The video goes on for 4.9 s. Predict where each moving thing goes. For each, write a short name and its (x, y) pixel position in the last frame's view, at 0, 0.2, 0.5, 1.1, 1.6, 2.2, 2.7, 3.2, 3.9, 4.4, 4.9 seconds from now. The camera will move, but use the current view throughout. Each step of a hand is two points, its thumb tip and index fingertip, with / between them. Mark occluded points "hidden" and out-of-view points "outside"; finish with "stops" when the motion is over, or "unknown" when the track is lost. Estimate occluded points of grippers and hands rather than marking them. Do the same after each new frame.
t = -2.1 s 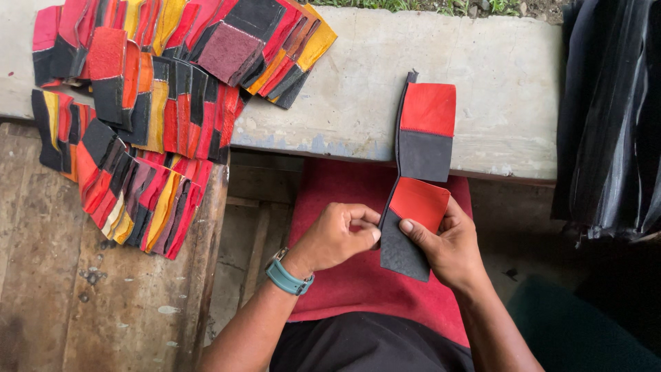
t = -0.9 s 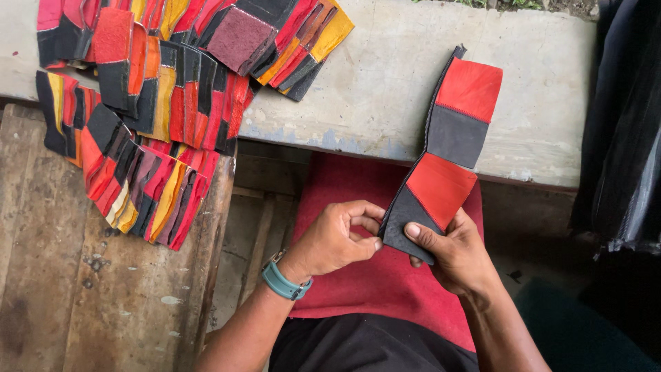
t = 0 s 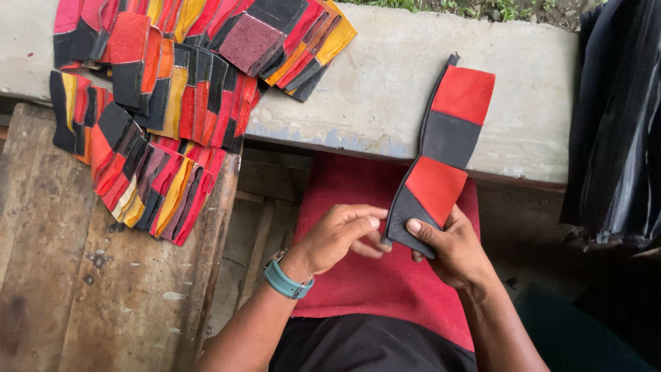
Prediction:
red and black leather patch with straight seam: (456, 118) (462, 118) (467, 126) (435, 121) (355, 151) (349, 255) (455, 281) (453, 264) (439, 259) (467, 265) (461, 258)
red and black leather patch with diagonal seam: (424, 205) (428, 205) (433, 220) (411, 249) (507, 174) (564, 134) stops
black zipper strip: (418, 156) (423, 156) (424, 165) (399, 159) (329, 201) (314, 144) (432, 202) (420, 226) (426, 198) (438, 212) (441, 218)
left hand: (372, 218)/(390, 215) (374, 222)/(390, 221) (383, 206)/(394, 204) (398, 127)/(395, 129) (326, 155)/(324, 155) (288, 85)/(296, 86) (430, 209)/(443, 181) (433, 211)/(443, 199) (432, 201)/(431, 201) (418, 222)/(431, 209) (424, 237)/(436, 225)
right hand: (411, 222)/(413, 208) (413, 219)/(416, 206) (415, 235)/(415, 213) (431, 231)/(428, 211) (491, 114)/(577, 28) (463, 251)/(468, 246) (460, 244)/(471, 209) (449, 215)/(473, 178) (446, 219)/(479, 173) (470, 242)/(445, 217) (462, 240)/(447, 208)

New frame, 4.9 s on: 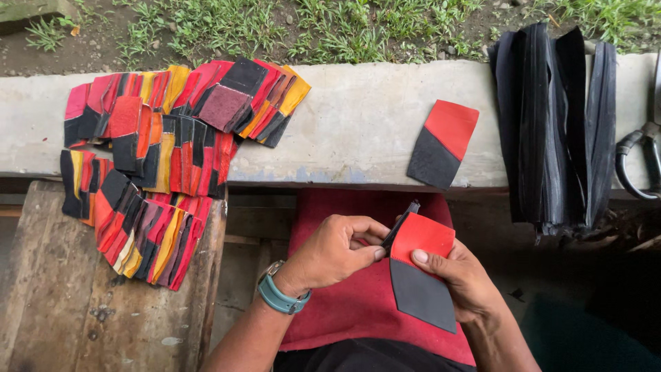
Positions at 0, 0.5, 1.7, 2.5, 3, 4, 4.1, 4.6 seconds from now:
red and black leather patch with straight seam: (422, 271) (415, 270) (437, 247) (417, 256) (408, 236) (377, 195) (365, 192) (389, 183)
red and black leather patch with diagonal seam: (442, 144) (442, 144) (442, 144) (442, 144) (442, 144) (442, 144) (414, 166) (387, 270)
black zipper strip: (393, 234) (406, 218) (389, 263) (386, 241) (361, 268) (346, 202) (339, 204) (365, 212)
left hand: (382, 251)/(392, 241) (401, 230)/(398, 237) (379, 279)/(395, 255) (386, 253)/(389, 246) (401, 199)/(399, 198) (351, 207)/(348, 219) (345, 200)/(339, 218) (367, 215)/(369, 219)
right hand: (417, 252)/(405, 230) (414, 273)/(401, 236) (425, 252)/(419, 236) (403, 256)/(407, 224) (393, 247)/(397, 209) (424, 140)/(436, 114) (431, 141)/(451, 107) (421, 239)/(419, 230)

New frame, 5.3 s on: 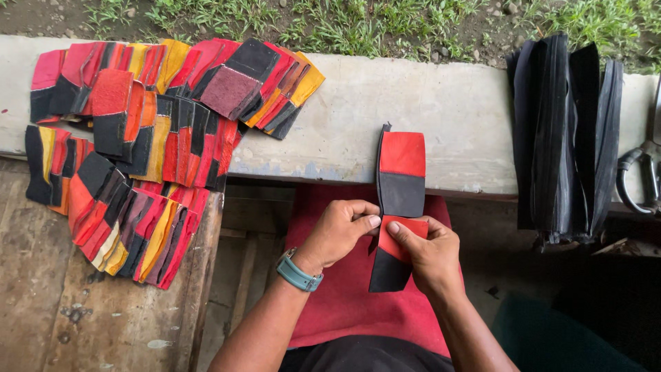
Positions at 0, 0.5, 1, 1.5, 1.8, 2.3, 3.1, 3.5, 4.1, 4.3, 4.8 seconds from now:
red and black leather patch with straight seam: (402, 175) (397, 177) (413, 176) (405, 176) (404, 173) (408, 174) (422, 165) (419, 165) stops
red and black leather patch with diagonal seam: (396, 254) (394, 259) (403, 258) (399, 257) (396, 255) (388, 253) (398, 238) (395, 238) (392, 238) (392, 239) (387, 239)
black zipper strip: (379, 210) (376, 209) (378, 209) (375, 211) (375, 208) (377, 206) (387, 195) (385, 193) (385, 194) (386, 194) (380, 194)
left hand: (377, 218)/(384, 217) (379, 220)/(379, 222) (366, 239)/(375, 227) (363, 246)/(374, 233) (359, 255)/(370, 244) (363, 233)/(359, 236) (359, 266)/(367, 248) (353, 272)/(360, 256) (353, 280)/(360, 257) (352, 279)/(360, 255) (351, 259)/(357, 264)
right hand: (395, 224)/(398, 223) (394, 226)/(397, 225) (388, 243)/(378, 227) (381, 249)/(368, 230) (377, 244)/(376, 229) (374, 259)/(367, 240) (382, 250)/(371, 235) (382, 249)/(375, 236) (376, 251)/(372, 242) (375, 253)/(374, 243) (370, 247)/(370, 237)

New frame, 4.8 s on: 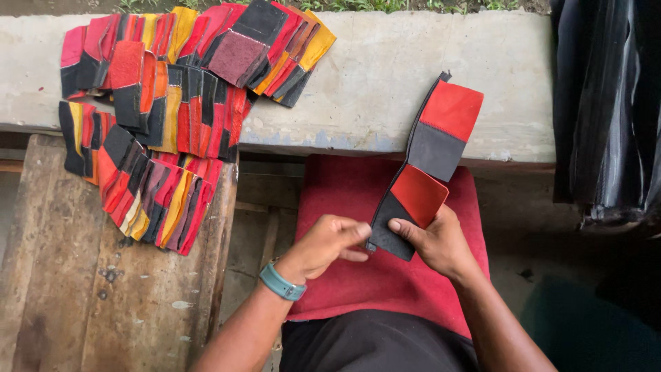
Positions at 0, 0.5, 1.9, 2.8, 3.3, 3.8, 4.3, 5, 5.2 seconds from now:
red and black leather patch with straight seam: (443, 132) (437, 142) (487, 297) (490, 193) (447, 1) stops
red and black leather patch with diagonal seam: (408, 212) (409, 236) (363, 357) (365, 216) (408, 81) (467, 95) stops
black zipper strip: (404, 162) (396, 177) (397, 270) (423, 159) (412, 36) (391, 49) stops
black zipper strip: hidden hidden hidden hidden hidden hidden outside (561, 57) (564, 146)
black zipper strip: hidden hidden hidden hidden hidden hidden outside (588, 48) (575, 142)
left hand: (372, 232)/(378, 236) (382, 232)/(375, 239) (383, 274)/(371, 268) (329, 183)/(328, 179) (371, 110)/(363, 106) (395, 120)/(383, 99) outside (565, 68)/(542, 63) (555, 173)/(551, 164)
right hand: (391, 220)/(392, 210) (392, 237)/(392, 211) (403, 277)/(406, 265) (473, 168)/(472, 153) (477, 164)/(484, 144) outside outside (619, 79)/outside (607, 137)/(644, 112)

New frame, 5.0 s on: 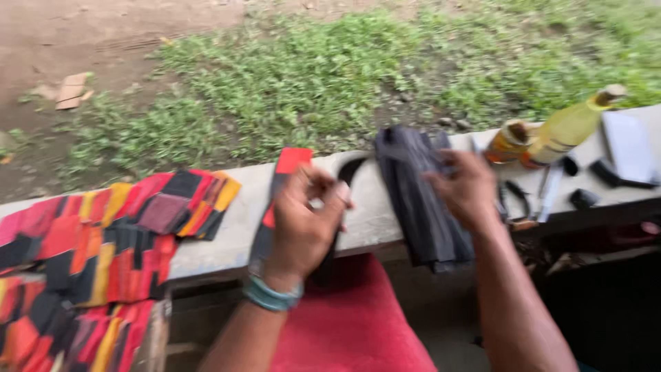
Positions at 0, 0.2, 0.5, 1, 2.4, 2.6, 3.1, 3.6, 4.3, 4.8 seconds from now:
black zipper strip: (344, 181) (390, 221) (392, 252) (355, 287) (246, 297) (228, 314) (234, 341) (220, 351) (214, 360) (296, 287)
black zipper strip: (347, 178) (396, 217) (400, 245) (365, 284) hidden (408, 183) stops
mauve and black leather patch: (174, 200) (174, 200) (174, 200) (174, 200) (174, 200) (174, 200) (174, 200) (188, 191) (240, 200) (346, 317)
left hand: (347, 186)/(338, 185) (385, 239)/(379, 234) (392, 283)/(378, 260) (353, 284)/(353, 279) (231, 289)/(228, 277) (169, 319)/(163, 311) (235, 348)/(228, 313) (214, 343)/(221, 328) (199, 330)/(208, 321) (295, 279)/(300, 274)
right hand: (423, 174)/(441, 148) (414, 211)/(430, 193) (397, 241)/(413, 214) (368, 275)/(364, 263) unknown

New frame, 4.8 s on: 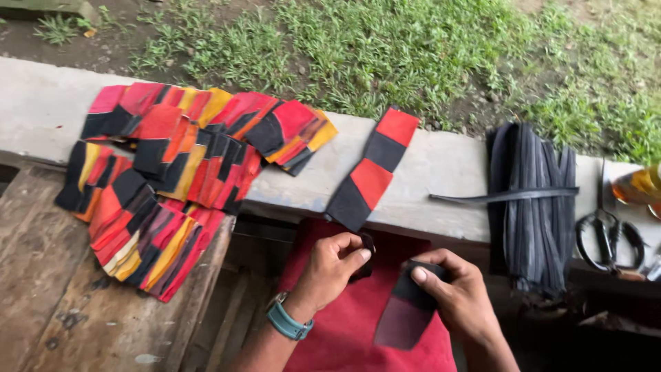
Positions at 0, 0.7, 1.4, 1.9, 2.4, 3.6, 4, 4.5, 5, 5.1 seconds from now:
black zipper strip: (364, 258) (384, 289) (390, 276) (404, 262) (402, 269) (403, 285) (400, 286) (416, 268) (407, 280) (406, 280)
mauve and black leather patch: (410, 303) (424, 299) (420, 297) (436, 289) (429, 298) (440, 292) (438, 292) (455, 272) (453, 265) (453, 265)
left hand: (367, 251)/(370, 248) (396, 267)/(402, 250) (407, 254)/(408, 256) (398, 273)/(410, 258) (402, 279)/(406, 270) (399, 297)/(408, 280) (397, 298)/(405, 284) (415, 277)/(420, 276) (402, 298)/(411, 277) (402, 298)/(411, 277)
right hand: (413, 271)/(415, 258) (411, 262)/(428, 231) (411, 296)/(403, 273) (428, 291)/(416, 279) (416, 295)/(406, 282) (426, 294)/(417, 278) (424, 294)/(417, 278) (426, 295)/(419, 287) (426, 286)/(424, 281) (426, 284)/(424, 280)

